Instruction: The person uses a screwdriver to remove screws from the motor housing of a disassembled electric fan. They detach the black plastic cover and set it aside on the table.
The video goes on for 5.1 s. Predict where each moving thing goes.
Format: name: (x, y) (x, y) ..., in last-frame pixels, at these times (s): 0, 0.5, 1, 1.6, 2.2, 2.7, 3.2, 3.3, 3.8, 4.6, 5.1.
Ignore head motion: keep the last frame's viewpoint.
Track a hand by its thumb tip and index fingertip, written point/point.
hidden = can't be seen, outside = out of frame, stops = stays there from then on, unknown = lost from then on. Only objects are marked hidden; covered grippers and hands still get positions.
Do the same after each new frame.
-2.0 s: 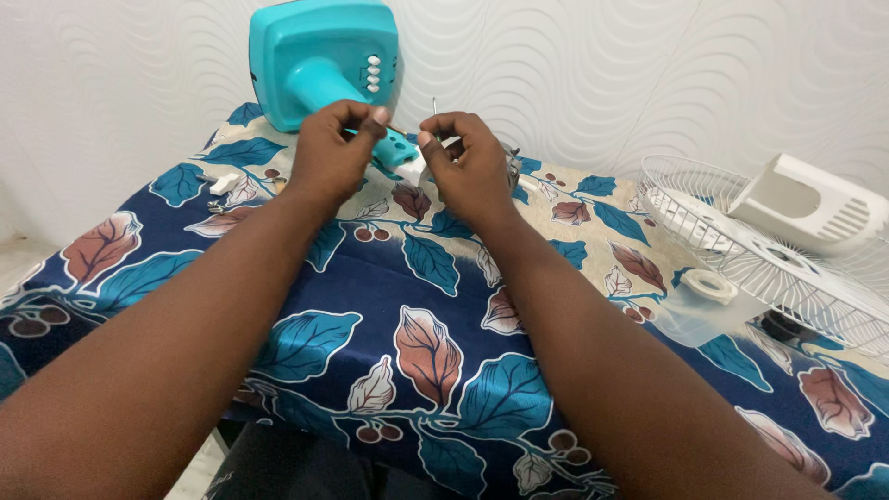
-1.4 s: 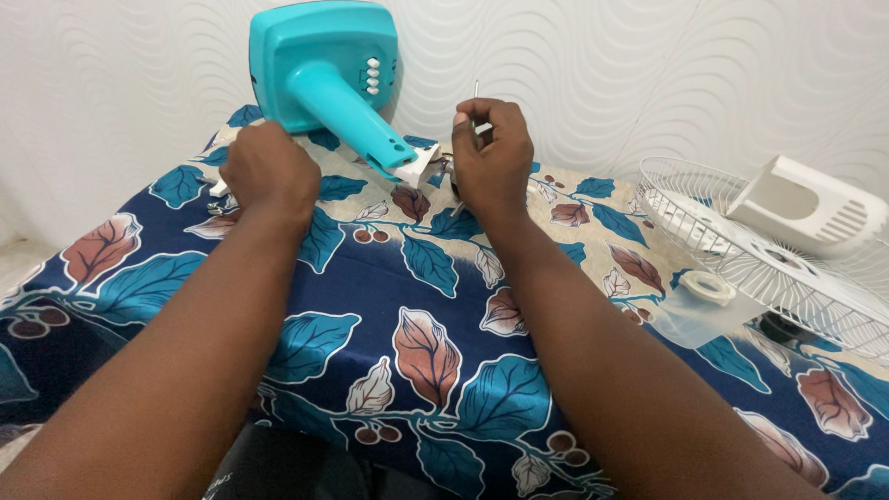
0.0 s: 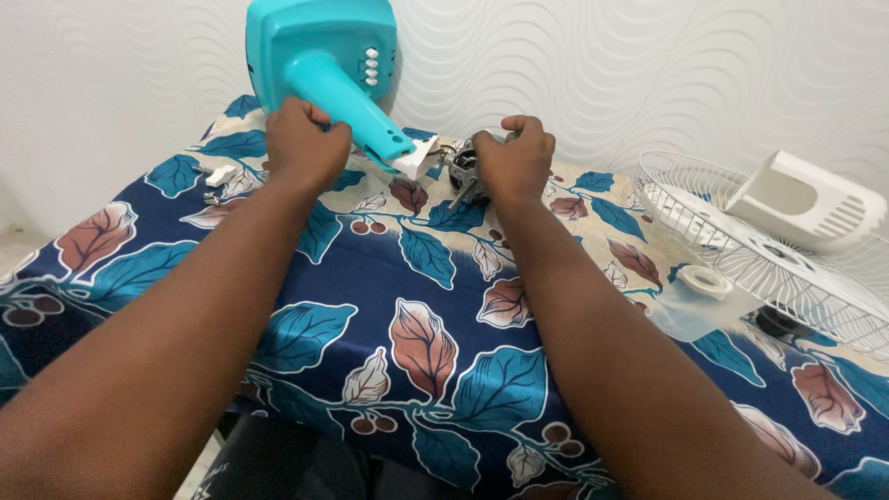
fan motor with black gearbox and white bracket: (468, 167) (467, 162) (472, 158) (473, 157) (484, 157) (497, 144) (491, 147) (491, 147) (486, 147) (481, 143) (484, 137)
green-handled screwdriver: (510, 135) (511, 126) (512, 117) (508, 115) (517, 119) (537, 104) (535, 109) (535, 108) (531, 104) (516, 95) (520, 89)
left hand: (339, 131)/(317, 122) (374, 102)/(331, 127) (379, 106)/(341, 123) (366, 97)/(336, 116) (364, 93)/(338, 109) (364, 95)/(336, 110) (378, 130)/(314, 111) (384, 129)/(304, 98) (431, 135)/(417, 93) (399, 102)/(397, 129) (439, 166)/(405, 108)
right hand: (482, 139)/(509, 126) (457, 138)/(516, 121) (441, 159)/(490, 129) (448, 151)/(486, 136) (464, 139)/(495, 136) (489, 111)/(509, 115) (487, 111)/(507, 121) (488, 112)/(507, 122) (482, 113)/(504, 118) (456, 124)/(491, 110) (463, 119)/(495, 108)

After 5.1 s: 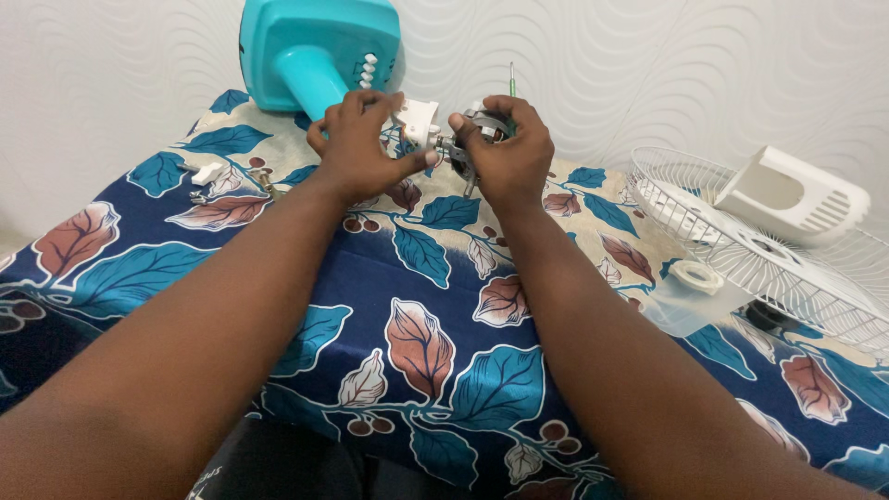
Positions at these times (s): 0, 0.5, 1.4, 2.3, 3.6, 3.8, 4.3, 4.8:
teal fan base with neck: (317, 65) (317, 65) (323, 64) (326, 62) (392, 90) (383, 93) (378, 94) (376, 80)
fan motor with black gearbox and white bracket: (476, 136) (476, 143) (490, 143) (492, 145) (472, 161) stops
green-handled screwdriver: (513, 89) (523, 94) (537, 98) (545, 104) (523, 113) (524, 112) (519, 115) (513, 112)
left hand: (431, 165)/(397, 106) (398, 159)/(400, 110) (381, 123)/(391, 109) (365, 116)/(359, 116) (382, 125)/(365, 82) (371, 141)/(346, 107) (377, 142)/(340, 141) (360, 110)/(336, 124)
right hand: (455, 118)/(487, 107) (465, 111)/(496, 108) (489, 106)/(507, 109) (496, 102)/(516, 110) (461, 127)/(495, 127) (462, 127)/(496, 126) (459, 129)/(494, 127) (457, 136)/(488, 128)

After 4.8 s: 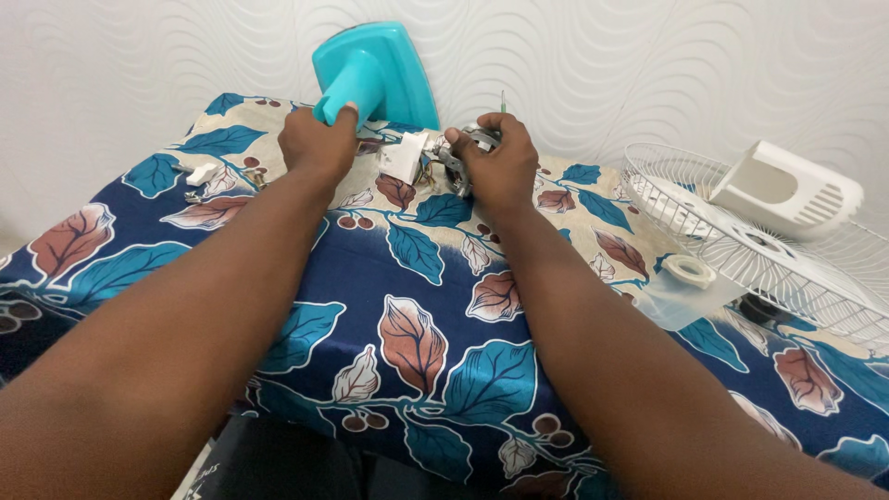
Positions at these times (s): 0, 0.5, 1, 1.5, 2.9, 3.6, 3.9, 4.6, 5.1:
teal fan base with neck: (367, 81) (354, 54) (310, 59) (274, 80) (278, 89) stops
fan motor with black gearbox and white bracket: (463, 157) (476, 154) (473, 161) (473, 162) (476, 157) (492, 125) (502, 103) (468, 96) (467, 92)
green-handled screwdriver: (503, 110) (522, 106) (514, 110) (515, 112) hidden hidden (559, 67) (519, 64) (514, 102)
left hand: (352, 110)/(328, 125) (329, 82)/(336, 112) (304, 116)/(317, 133) (311, 138)/(324, 162) (441, 179)/(433, 132) (443, 176)/(441, 122) (460, 156)/(453, 76) (477, 152)/(448, 68) (476, 142)/(445, 64)
right hand: (449, 134)/(479, 126) (470, 124)/(499, 120) (464, 130)/(489, 124) (463, 131)/(490, 128) (488, 120)/(495, 150) (471, 160)/(513, 109) (478, 148)/(536, 65) (464, 152)/(504, 55) (444, 155)/(500, 72)

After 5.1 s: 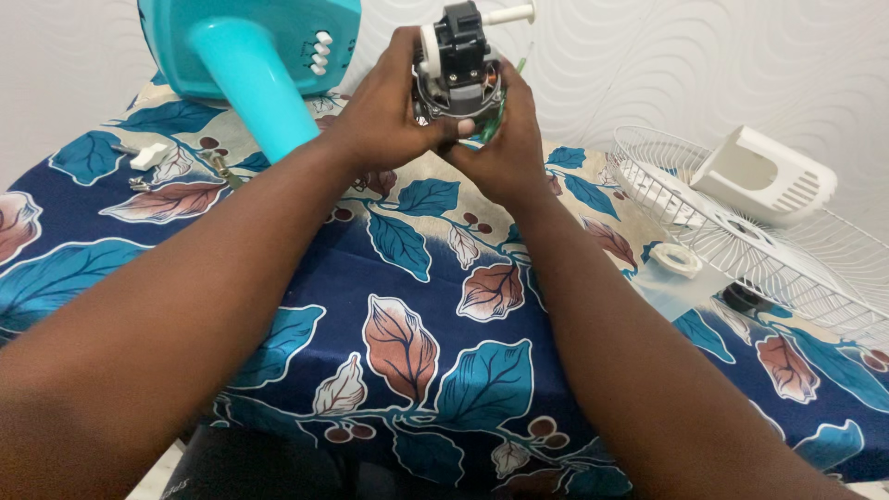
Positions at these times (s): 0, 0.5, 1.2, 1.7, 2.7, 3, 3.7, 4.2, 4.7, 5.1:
fan motor with black gearbox and white bracket: (457, 72) (469, 86) (472, 85) (512, 77) (537, 79) (530, 84) (451, 87) (450, 94) (437, 103) (427, 113)
green-handled screwdriver: (508, 86) (528, 59) (534, 53) (559, 81) hidden hidden (514, 54) (527, 83) (527, 70) (483, 89)
left hand: (465, 129)/(433, 38) (464, 140)/(450, 47) (457, 123)/(438, 55) (414, 141)/(421, 103) (413, 106)/(432, 107) (413, 115)/(419, 105) (465, 127)/(448, 45) (454, 114)/(442, 55) (442, 110)/(438, 59) (426, 120)/(434, 60)
right hand: (429, 141)/(494, 52) (449, 132)/(507, 51) (456, 128)/(519, 49) (472, 121)/(507, 79) (529, 82)/(525, 88) (512, 93)/(526, 90) (436, 134)/(497, 50) (465, 122)/(536, 47) (503, 60)/(484, 67) (460, 79)/(467, 76)

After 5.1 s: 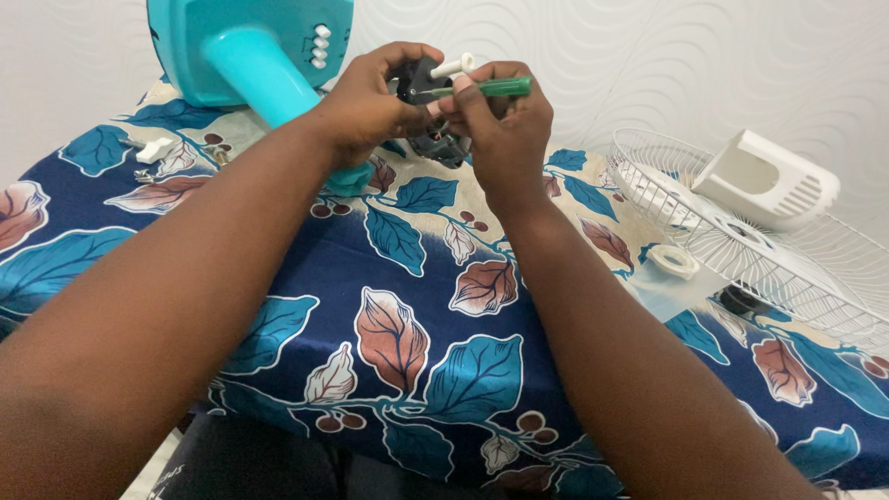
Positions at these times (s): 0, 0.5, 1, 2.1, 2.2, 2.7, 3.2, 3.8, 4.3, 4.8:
green-handled screwdriver: (486, 89) (472, 93) (469, 79) (465, 81) (465, 79) (462, 68) (467, 70) (470, 68) (469, 69) (464, 65)
right hand: (464, 80)/(470, 77) (442, 84)/(458, 93) (433, 79)/(446, 74) (448, 76)/(464, 52) (447, 72)/(461, 54) (452, 61)/(471, 15) (458, 57)/(475, 53) (475, 53)/(503, 0) (455, 61)/(483, 20) (450, 59)/(478, 5)

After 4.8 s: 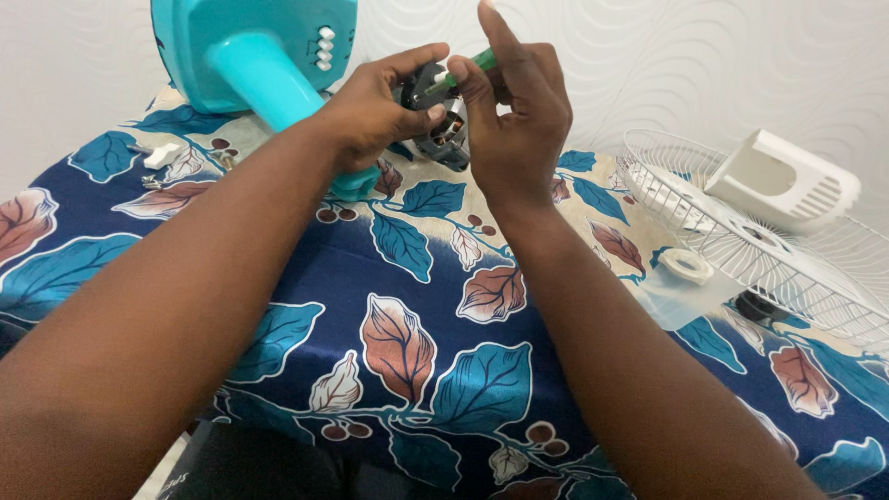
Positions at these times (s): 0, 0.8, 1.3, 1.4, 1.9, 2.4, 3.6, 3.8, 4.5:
green-handled screwdriver: (469, 69) (468, 71) (516, 75) (544, 76) (491, 111) (494, 104) (474, 169) (495, 143) (493, 104)
left hand: (445, 117)/(450, 52) (444, 117)/(450, 55) (442, 125)/(447, 66) (439, 130)/(446, 70) (443, 146)/(454, 83) (448, 155)/(459, 89) (447, 133)/(459, 71) stops
right hand: (456, 63)/(484, 8) (472, 63)/(486, 21) (512, 52)/(518, 34) (531, 69)/(527, 47) (455, 110)/(467, 94) (465, 111)/(475, 96) (449, 196)/(449, 194) (459, 133)/(450, 159) (535, 56)/(501, 94)

